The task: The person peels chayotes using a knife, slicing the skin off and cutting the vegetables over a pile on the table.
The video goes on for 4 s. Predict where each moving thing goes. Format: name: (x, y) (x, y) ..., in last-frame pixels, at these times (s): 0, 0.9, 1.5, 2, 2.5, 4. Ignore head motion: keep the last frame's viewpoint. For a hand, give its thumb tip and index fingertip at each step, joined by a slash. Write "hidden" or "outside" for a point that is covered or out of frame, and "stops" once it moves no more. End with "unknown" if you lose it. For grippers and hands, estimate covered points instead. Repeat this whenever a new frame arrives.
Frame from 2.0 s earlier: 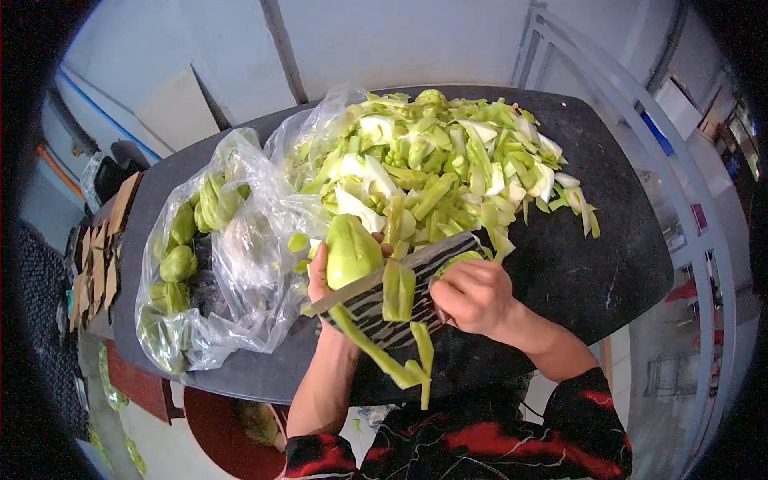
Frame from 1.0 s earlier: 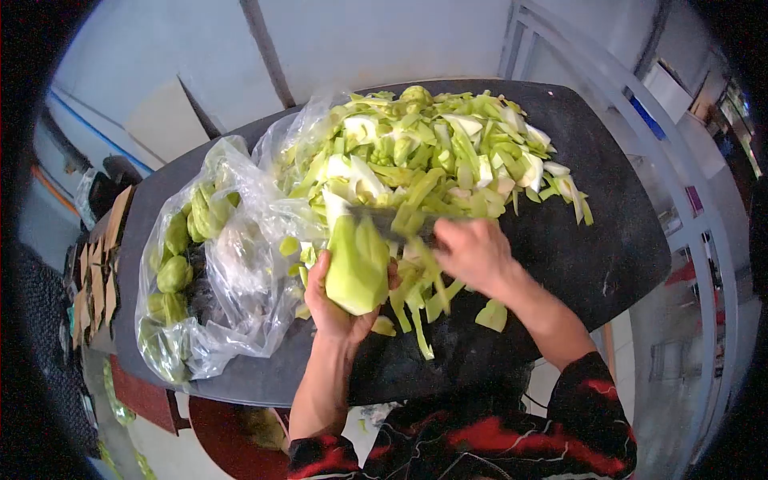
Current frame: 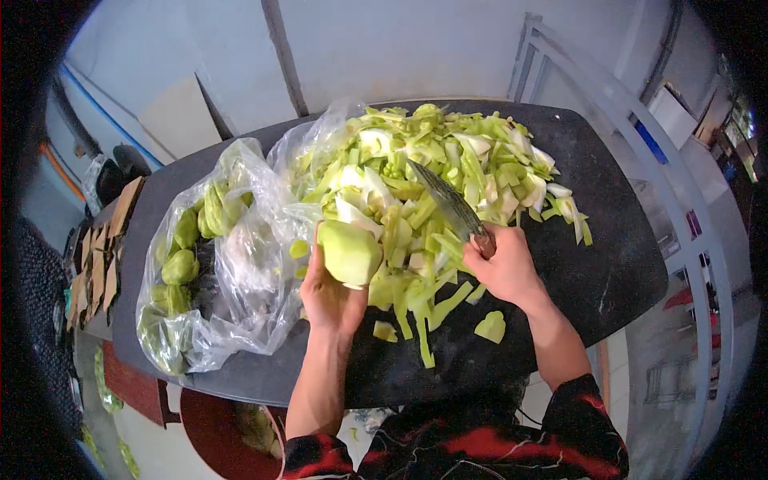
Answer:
cleaver with dark striped blade: (451, 204) (402, 257) (408, 272) (443, 223) (450, 230) (427, 230)
peeled pale green chayote: (349, 252) (383, 239) (380, 257) (397, 253) (403, 261) (419, 268)
left hand: (308, 247)/(335, 222) (349, 207)/(372, 205) (344, 223)/(353, 218) (365, 229)/(384, 223) (415, 280)/(406, 229) (408, 251)/(413, 237)
right hand: (469, 244)/(482, 252) (427, 283)/(440, 283) (416, 299)/(423, 299) (445, 275)/(453, 279) (437, 302)/(465, 290) (436, 304)/(448, 296)

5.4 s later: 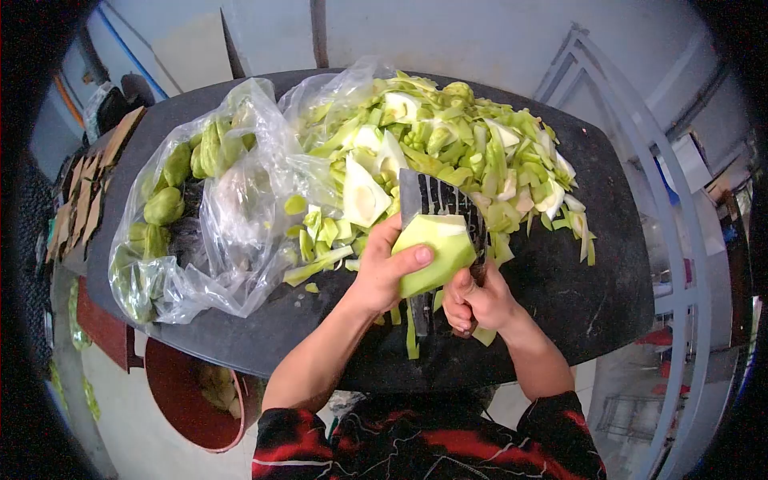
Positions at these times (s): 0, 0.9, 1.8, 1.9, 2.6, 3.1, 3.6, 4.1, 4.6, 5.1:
cleaver with dark striped blade: (444, 206) (461, 228) (463, 209) (445, 222) (435, 238) (435, 228) (434, 229) (486, 197) (362, 283) (361, 261)
peeled pale green chayote: (432, 252) (375, 196) (371, 209) (366, 210) (370, 218) (388, 229) (393, 238) (367, 220) (307, 222) (358, 230)
peeled chayote half: hidden (454, 198) (441, 185) stops
left hand: (430, 251)/(441, 221) (315, 190)/(355, 167) (339, 197)/(379, 173) (332, 195)/(375, 170) (333, 193)/(374, 174) (355, 202)/(395, 184) (372, 200)/(406, 188) (320, 184)/(366, 163) (248, 232)/(276, 177) (310, 232)/(334, 187)
right hand: (460, 277)/(450, 292) (472, 217)/(475, 245) (469, 252)/(462, 265) (466, 254)/(461, 268) (458, 257)/(460, 266) (450, 252)/(462, 288) (450, 251)/(463, 290) (491, 234)/(488, 259) (399, 326)/(408, 310) (398, 307)/(412, 300)

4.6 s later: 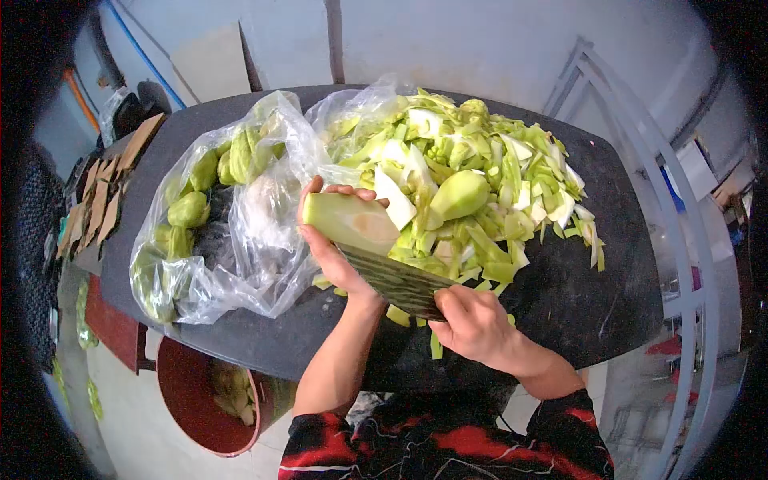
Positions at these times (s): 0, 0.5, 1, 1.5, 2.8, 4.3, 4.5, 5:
cleaver with dark striped blade: (396, 282) (396, 261) (454, 214) (530, 205) (566, 224) (488, 242) (492, 236) (492, 230)
peeled pale green chayote: (349, 223) (397, 231) (410, 221) (270, 246) hidden hidden hidden hidden
peeled chayote half: (460, 196) (460, 196) (460, 196) (460, 196) (469, 189) (428, 211) (449, 224) (463, 238)
left hand: (294, 230)/(318, 182) (355, 231)/(373, 193) (395, 210)/(391, 170) (228, 243)/(254, 213) (487, 210)/(485, 169) (403, 175)/(440, 170) (424, 190)/(455, 191) (445, 196)/(478, 203)
right hand: (429, 322)/(439, 305) (429, 304)/(443, 296) (475, 249)/(478, 242) (538, 232)/(539, 232) (574, 242)/(571, 253) (502, 256)/(506, 271) (503, 254)/(508, 273) (503, 252)/(505, 267)

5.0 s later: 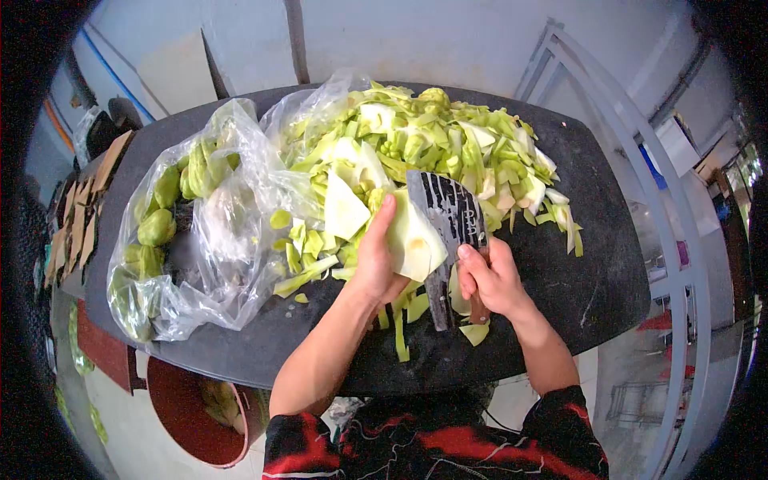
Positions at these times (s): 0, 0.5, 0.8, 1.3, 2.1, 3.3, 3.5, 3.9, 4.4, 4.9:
cleaver with dark striped blade: (446, 226) (375, 256) (364, 281) (365, 277) (340, 230) (426, 180) (439, 176) (529, 197) (493, 202) (483, 206)
peeled chayote half: (414, 236) (333, 210) (307, 220) (303, 222) (345, 218) (369, 214) (358, 212) (140, 354) hidden hidden
left hand: (388, 194)/(428, 198) (283, 198)/(318, 163) (253, 216)/(297, 167) (252, 217)/(306, 179) (305, 211)/(335, 177) (371, 234)/(382, 166) (349, 195)/(370, 172) (123, 357)/(123, 335) (219, 393)/(223, 395) (163, 236)/(156, 211)
right hand: (460, 248)/(465, 263) (419, 306)/(427, 294) (398, 315)/(399, 301) (399, 313)/(402, 299) (379, 286)/(385, 274) (443, 211)/(444, 205) (452, 205)/(456, 206) (535, 227)/(545, 226) (506, 230)/(516, 227) (499, 245)/(504, 227)

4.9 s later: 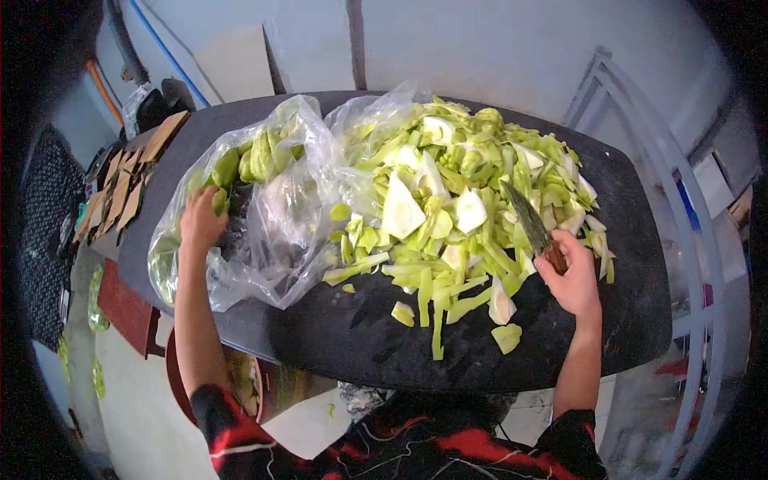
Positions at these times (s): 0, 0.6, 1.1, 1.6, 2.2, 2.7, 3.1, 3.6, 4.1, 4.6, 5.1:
cleaver with dark striped blade: (529, 222) (534, 231) (495, 223) (480, 225) (460, 245) (488, 217) (484, 213) (435, 266) (498, 211) (474, 228) (432, 260)
whole green chayote: (212, 202) (220, 194) (337, 189) (346, 171) (452, 207) (439, 229) (417, 214) (430, 221) (428, 220) (417, 224) (419, 217)
left hand: (218, 211)/(214, 187) (228, 204)/(225, 178) (318, 193)/(309, 177) (365, 184)/(339, 171) (458, 251)/(435, 190) (446, 259)/(439, 193) (438, 236)/(418, 197) (439, 232)/(423, 200) (445, 241)/(432, 204) (417, 230)/(428, 199) (435, 241)/(412, 197)
right hand: (539, 260)/(545, 243) (542, 273)/(551, 240) (508, 268)/(519, 238) (497, 271)/(507, 253) (498, 273)/(500, 256) (511, 243)/(519, 241) (507, 246)/(514, 240) (477, 275)/(478, 270) (518, 239)/(527, 233) (498, 260)/(505, 244) (476, 274)/(476, 265)

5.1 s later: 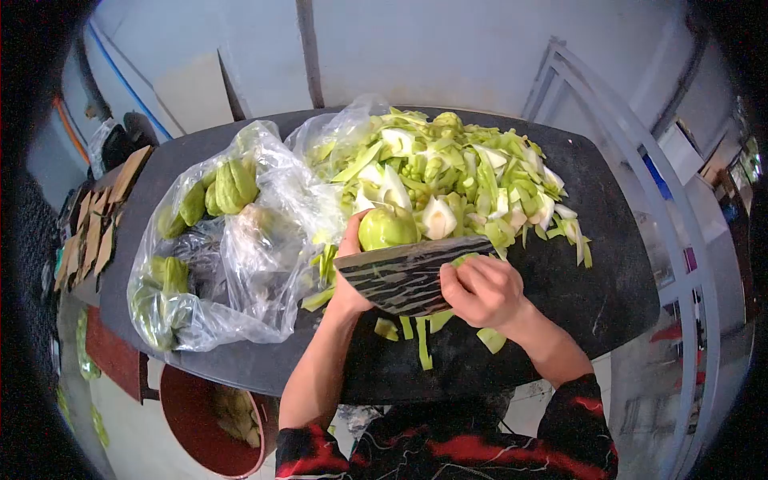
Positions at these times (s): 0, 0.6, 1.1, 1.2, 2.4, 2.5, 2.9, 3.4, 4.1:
cleaver with dark striped blade: (406, 275) (459, 213) (409, 275) (398, 273) (393, 282) (382, 283) (408, 250) (420, 239) (396, 283)
whole green chayote: (388, 233) (384, 235) (383, 231) (386, 232) (372, 235) (371, 236) (365, 251) (382, 258) (380, 239)
left hand: (406, 255)/(378, 214) (382, 254)/(369, 196) (401, 254)/(370, 206) (402, 249)/(372, 207) (340, 217)/(378, 215) (341, 218)/(379, 217) (336, 224)/(372, 219) (353, 229)/(381, 227) (345, 228)/(384, 223)
right hand: (452, 283)/(450, 274) (482, 247)/(491, 239) (457, 284)/(455, 274) (445, 284)/(442, 276) (436, 285)/(434, 280) (427, 286)/(426, 283) (440, 262)/(442, 256) (447, 253)/(450, 250) (442, 292)/(441, 283)

